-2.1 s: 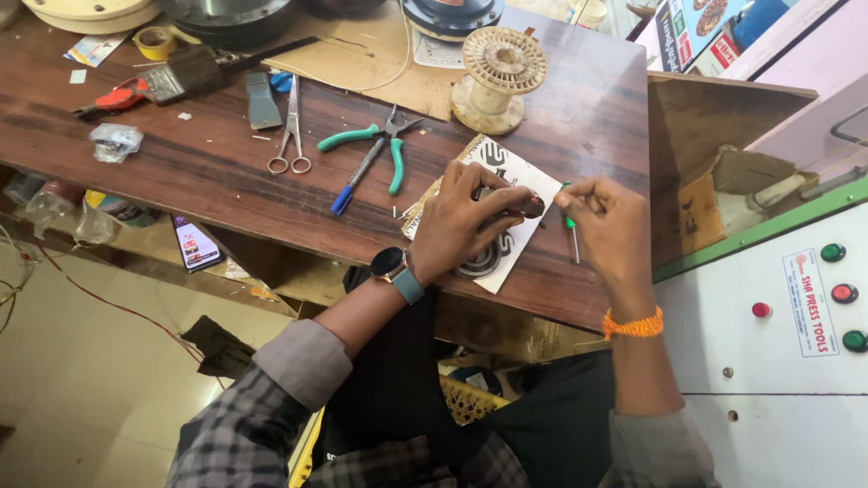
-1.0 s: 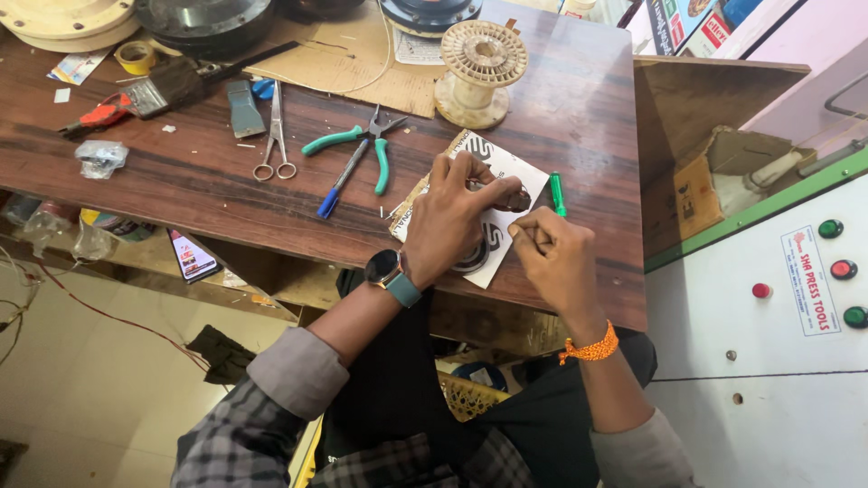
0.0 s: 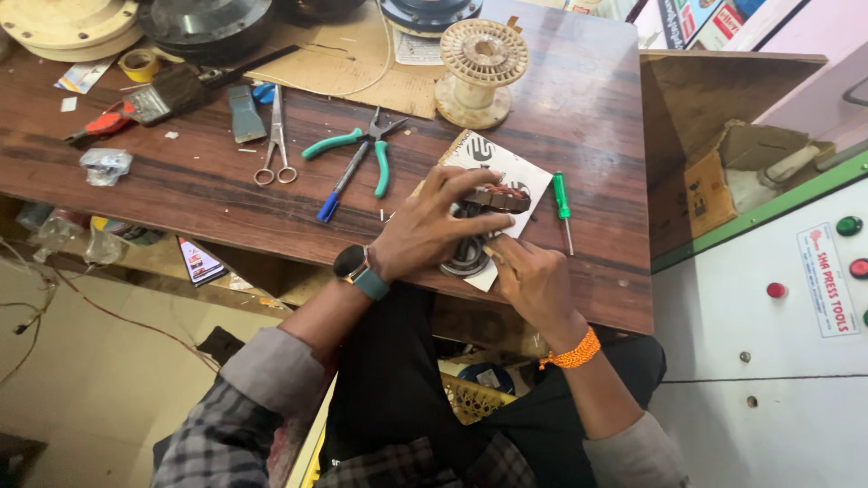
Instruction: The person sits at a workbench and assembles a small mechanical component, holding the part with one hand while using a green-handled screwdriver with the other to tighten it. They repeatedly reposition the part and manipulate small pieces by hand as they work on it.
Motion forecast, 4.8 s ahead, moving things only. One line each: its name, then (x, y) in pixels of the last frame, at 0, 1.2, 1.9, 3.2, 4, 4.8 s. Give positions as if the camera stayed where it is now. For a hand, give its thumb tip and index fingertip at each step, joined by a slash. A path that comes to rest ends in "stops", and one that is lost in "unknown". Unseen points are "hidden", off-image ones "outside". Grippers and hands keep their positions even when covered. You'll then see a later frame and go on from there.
left hand: (472, 227)/(509, 219) (491, 229)/(485, 191) (503, 217)/(501, 177) (485, 227)/(475, 207) (494, 236)/(495, 187) (500, 224)/(499, 184)
right hand: (489, 250)/(494, 246) (499, 168)/(508, 166) (528, 212)/(524, 200) (510, 226)/(513, 222) (526, 181)/(527, 178) (511, 240)/(505, 228)

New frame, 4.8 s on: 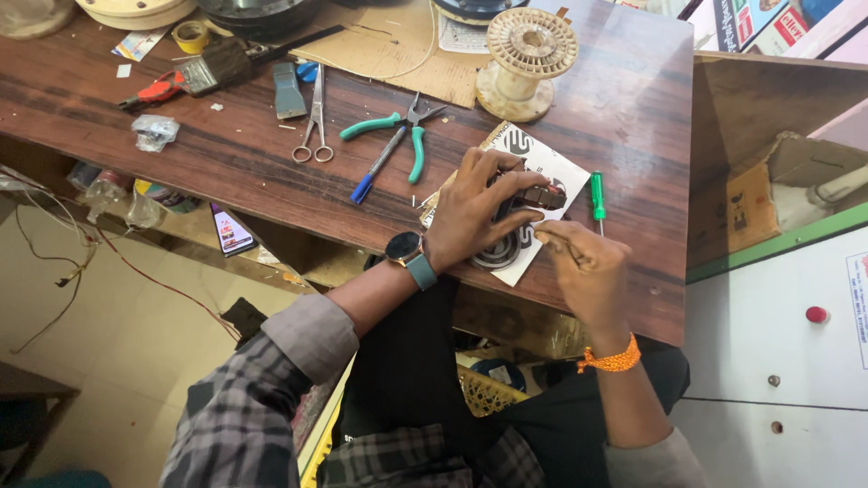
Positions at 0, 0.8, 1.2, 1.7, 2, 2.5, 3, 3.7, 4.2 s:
left hand: (536, 218)/(540, 177) (528, 220)/(508, 206) (515, 218)/(506, 211) (515, 210)/(507, 196) (520, 221)/(515, 208) (530, 216)/(526, 193) (525, 203)/(529, 152) (513, 196)/(531, 171) (508, 200)/(530, 169)
right hand: (546, 235)/(542, 223) (544, 242)/(545, 231) (557, 227)/(559, 219) (540, 168)/(544, 163) (549, 166)/(557, 167) (577, 164)/(583, 167) (617, 158)/(617, 162) (721, 290)/(707, 302) (522, 208)/(534, 202)

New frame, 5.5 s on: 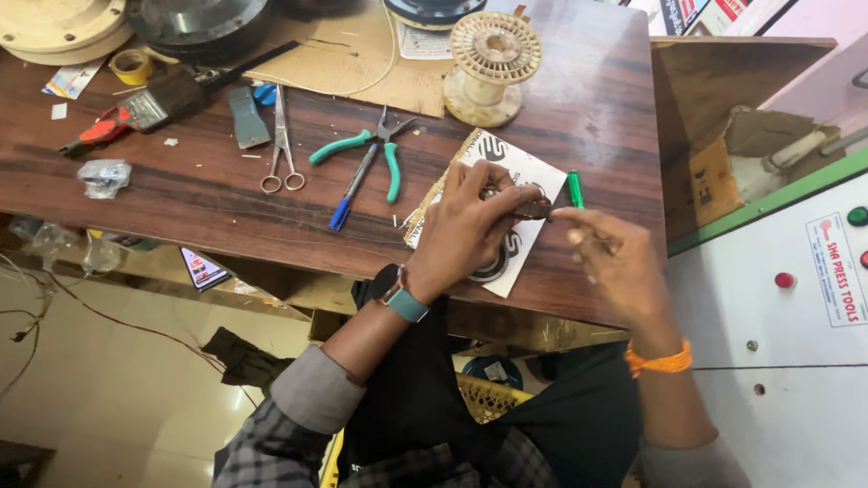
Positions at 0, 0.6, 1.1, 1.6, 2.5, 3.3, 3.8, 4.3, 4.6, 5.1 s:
small motor stator with copper windings: (523, 206) (515, 207) (516, 208) (511, 207) (524, 210) (520, 208) (517, 212) (504, 214) (505, 214) (514, 217)
left hand: (514, 221)/(536, 192) (492, 238)/(531, 230) (506, 231)/(493, 226) (517, 226)/(501, 222) (535, 228)/(530, 189) (509, 241)/(537, 226) (520, 247)/(505, 240) (507, 229)/(496, 232) (509, 229)/(498, 231) (521, 235)/(523, 197)
right hand: (567, 236)/(556, 212) (540, 267)/(507, 243) (549, 215)/(552, 211) (516, 173)/(526, 173) (561, 198)/(561, 196) (537, 244)/(539, 241) (539, 250)/(538, 241) (512, 192)/(522, 190) (517, 185)/(524, 183) (546, 196)/(546, 189)

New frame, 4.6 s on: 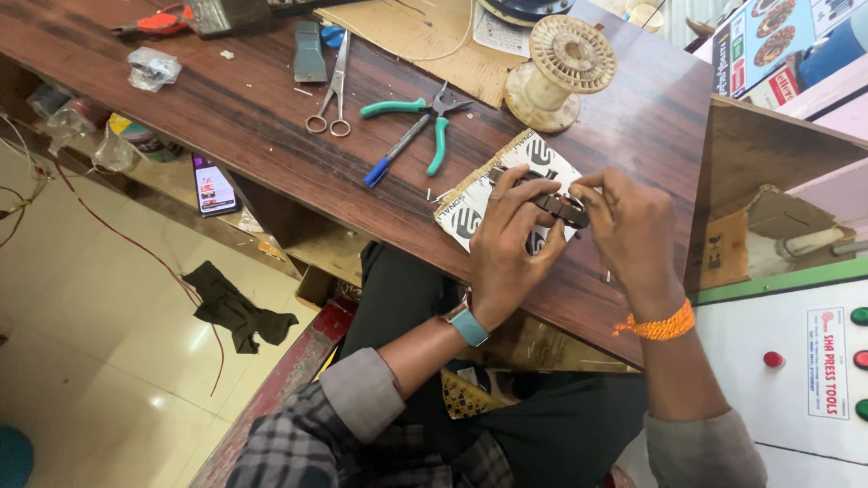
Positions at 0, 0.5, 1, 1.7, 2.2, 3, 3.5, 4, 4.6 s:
left hand: (557, 224)/(548, 222) (568, 233)/(585, 194) (570, 233)/(585, 195) (543, 240)/(560, 230) (550, 246)/(565, 237) (549, 231)/(539, 229) (546, 225)/(535, 222) (565, 233)/(587, 198) (563, 229)/(586, 195)
right hand: (575, 184)/(582, 184) (598, 204)/(600, 197) (596, 240)/(594, 229) (576, 260)/(571, 247) (572, 265)/(566, 250) (571, 196)/(578, 196) (578, 187)/(582, 188) (597, 198)/(597, 198) (589, 229)/(596, 226)

